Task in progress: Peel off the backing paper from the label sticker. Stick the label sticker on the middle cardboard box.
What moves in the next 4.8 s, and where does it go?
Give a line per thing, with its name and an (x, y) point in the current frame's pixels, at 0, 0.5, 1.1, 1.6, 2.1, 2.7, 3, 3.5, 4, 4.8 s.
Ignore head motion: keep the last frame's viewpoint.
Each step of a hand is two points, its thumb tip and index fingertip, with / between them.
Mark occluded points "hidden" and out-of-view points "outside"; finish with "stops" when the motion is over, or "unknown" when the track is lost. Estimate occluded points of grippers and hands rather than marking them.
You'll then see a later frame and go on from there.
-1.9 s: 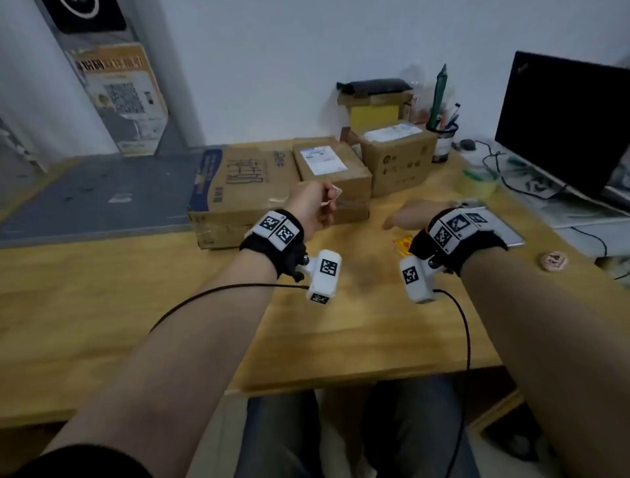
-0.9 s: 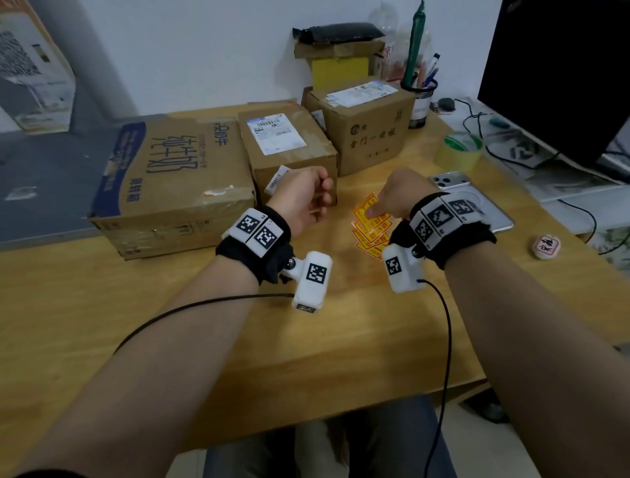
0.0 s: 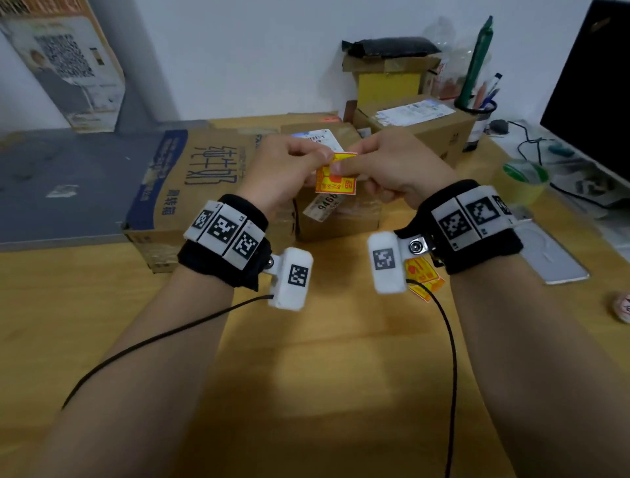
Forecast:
yellow and red fragile sticker: (337, 173) (326, 156) (328, 162) (327, 162) (314, 156) (327, 135) (357, 105) (341, 138) (334, 152) (326, 146)
white backing paper: hidden hidden hidden hidden hidden (305, 135) (313, 153) (319, 289) stops
left hand: (325, 149)/(330, 152) (308, 146)/(315, 155) (307, 143)/(315, 152) (306, 143)/(314, 154) (303, 139)/(308, 157) (285, 136)/(289, 148) (297, 142)/(306, 151) (321, 150)/(322, 142) (324, 126)/(328, 141) (309, 141)/(314, 143)
right hand: (330, 166)/(337, 170) (334, 146)/(323, 135) (333, 147)/(316, 141) (334, 147)/(316, 140) (318, 137)/(321, 144) (341, 124)/(339, 138) (382, 100)/(374, 110) (354, 114)/(356, 100) (343, 117)/(340, 120) (333, 139)/(343, 151)

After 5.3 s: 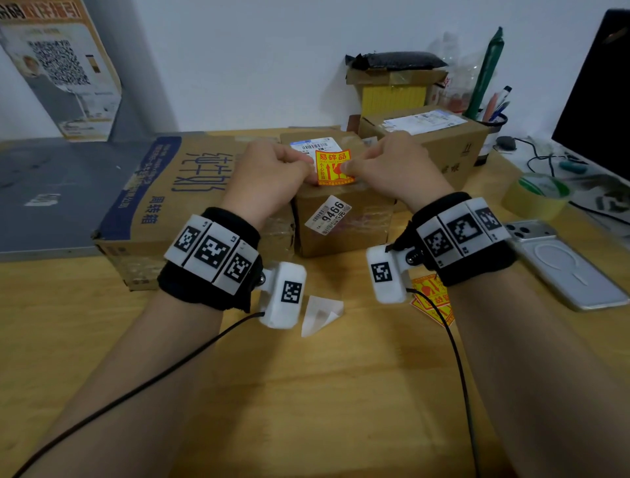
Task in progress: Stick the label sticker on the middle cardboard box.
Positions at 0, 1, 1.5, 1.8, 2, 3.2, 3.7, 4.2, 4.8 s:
yellow and red fragile sticker: (334, 168) (326, 175) (328, 181) (328, 182) (327, 183) (328, 179) (328, 185) (331, 190) (325, 185)
left hand: (319, 169)/(325, 165) (309, 166)/(314, 165) (307, 170)/(316, 167) (294, 163)/(312, 160) (305, 142)/(317, 168) (304, 149)/(315, 175) (292, 138)/(308, 163) (301, 140)/(309, 169) (309, 152)/(312, 174)
right hand: (338, 159)/(348, 173) (335, 171)/(359, 177) (334, 173)/(350, 184) (334, 170)/(351, 182) (336, 174)/(355, 187) (314, 186)/(349, 171) (336, 135)/(319, 178) (322, 151)/(326, 190) (338, 155)/(337, 177)

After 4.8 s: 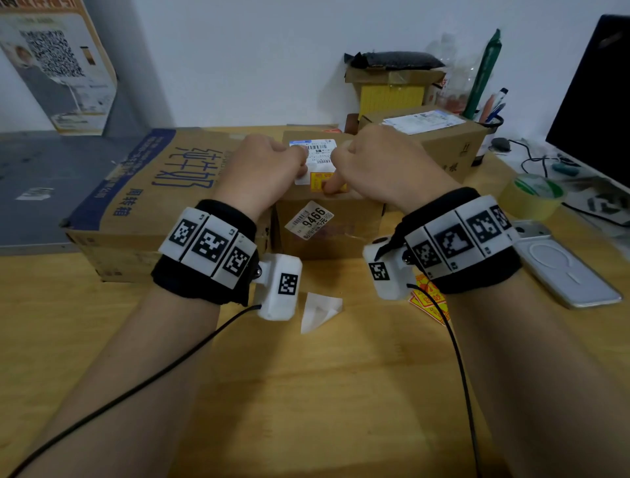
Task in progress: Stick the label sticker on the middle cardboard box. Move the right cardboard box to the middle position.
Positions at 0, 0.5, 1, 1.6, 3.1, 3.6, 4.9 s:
yellow and red fragile sticker: (326, 181) (318, 131) stops
small cardboard box labeled 9466: (328, 197) (328, 197) (327, 196) (320, 145) (321, 120) stops
cardboard box labeled 3510: (438, 144) (438, 144) (438, 144) (438, 144) (406, 96) (358, 201) (330, 219)
left hand: (310, 149)/(312, 171) (306, 151)/(312, 162) (307, 139)/(313, 167) (301, 120)/(304, 125) (334, 72)/(329, 63) (293, 167)/(295, 166) (351, 152)/(364, 156)
right hand: (340, 152)/(337, 174) (347, 153)/(357, 177) (341, 133)/(345, 168) (323, 160)/(321, 184) (490, 49)/(493, 43) (393, 141)/(398, 130) (401, 221)/(416, 243)

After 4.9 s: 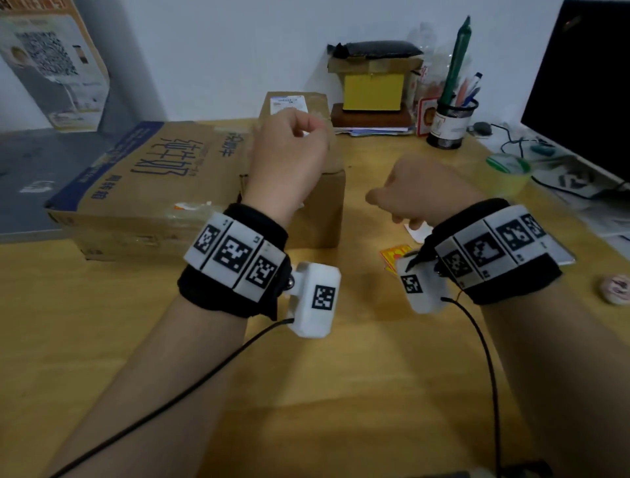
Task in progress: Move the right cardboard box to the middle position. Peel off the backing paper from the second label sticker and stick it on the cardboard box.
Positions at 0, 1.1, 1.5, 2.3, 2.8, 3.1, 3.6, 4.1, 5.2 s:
yellow and red fragile sticker: (396, 256) (380, 214) (323, 144) (319, 135) (318, 131) (313, 126) (307, 109) (344, 97) (318, 106)
white backing paper: hidden hidden hidden hidden hidden hidden (298, 109) (277, 100) hidden
left hand: (318, 131)/(330, 134) (344, 175)/(357, 175) (306, 118)/(311, 128) (301, 98)/(308, 114) (297, 99)/(306, 114) (297, 98)/(303, 122) (293, 98)/(299, 125) (258, 86)/(274, 101) (319, 124)/(309, 111)
right hand: (371, 195)/(386, 215) (378, 212)/(383, 215) (315, 134)/(321, 143) (321, 113)/(309, 120) (322, 112)/(307, 110) (314, 97)/(319, 110) (311, 101)/(310, 113) (374, 105)/(356, 78) (319, 87)/(332, 112)

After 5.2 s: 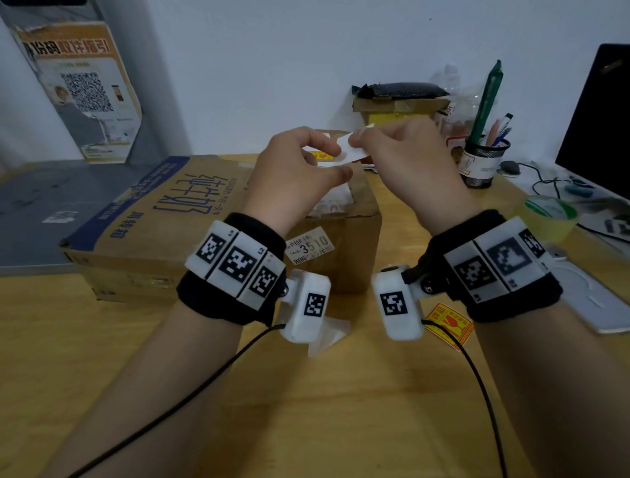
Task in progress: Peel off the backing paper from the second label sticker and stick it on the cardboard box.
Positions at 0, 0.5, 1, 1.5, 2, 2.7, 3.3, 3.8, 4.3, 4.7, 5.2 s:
yellow and red fragile sticker: (352, 147) (347, 145) (337, 129) (336, 137) (326, 179) (326, 196) (324, 199) (325, 203) stops
left hand: (353, 165)/(343, 152) (360, 163)/(346, 152) (348, 148)/(345, 152) (319, 129)/(323, 136) (314, 166)/(308, 171) (320, 184)/(302, 191) (319, 194)/(303, 196) (312, 193)/(295, 200) (291, 171)/(300, 185) (299, 178)/(297, 190) (301, 179)/(295, 191)
right hand: (357, 129)/(367, 153) (350, 127)/(348, 149) (353, 124)/(334, 130) (353, 123)/(346, 154) (341, 163)/(351, 179) (332, 181)/(343, 201) (325, 192)/(341, 203) (320, 193)/(355, 193) (307, 171)/(301, 202) (309, 173)/(305, 201) (320, 165)/(316, 204)

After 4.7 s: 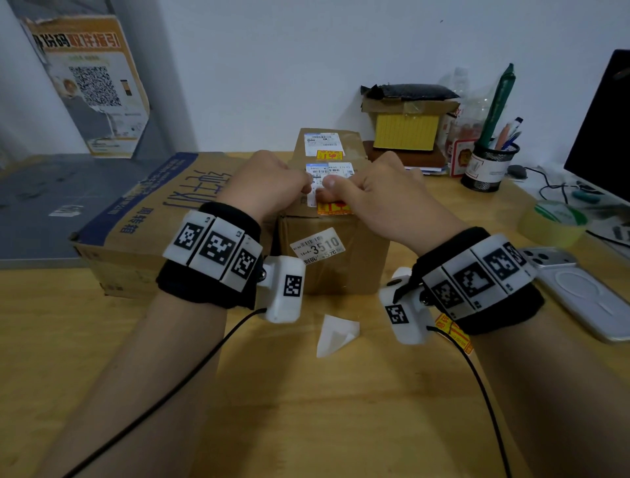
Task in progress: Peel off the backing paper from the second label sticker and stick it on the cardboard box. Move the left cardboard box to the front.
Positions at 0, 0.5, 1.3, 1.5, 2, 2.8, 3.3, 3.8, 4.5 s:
yellow and red fragile sticker: (334, 207) (335, 205) (338, 206) (337, 206) (338, 205) (346, 189) (385, 163) (435, 167) (434, 176)
cardboard box labeled 3510: (334, 227) (334, 227) (334, 227) (334, 227) (334, 227) (342, 206) (396, 158) (428, 173) (434, 195)
left hand: (311, 177)/(308, 189) (313, 178)/(305, 190) (324, 193)/(321, 193) (323, 192)/(319, 192) (329, 205)/(321, 194) (304, 156)/(281, 146) (344, 171)/(345, 147) (391, 182)/(409, 171) (260, 172)/(283, 159)
right hand: (323, 172)/(317, 200) (334, 165)/(328, 204) (349, 170)/(374, 184) (354, 168)/(376, 190) (359, 163)/(365, 186) (358, 157)/(378, 140) (396, 137)/(424, 107) (419, 167)/(449, 150) (315, 185)/(317, 185)

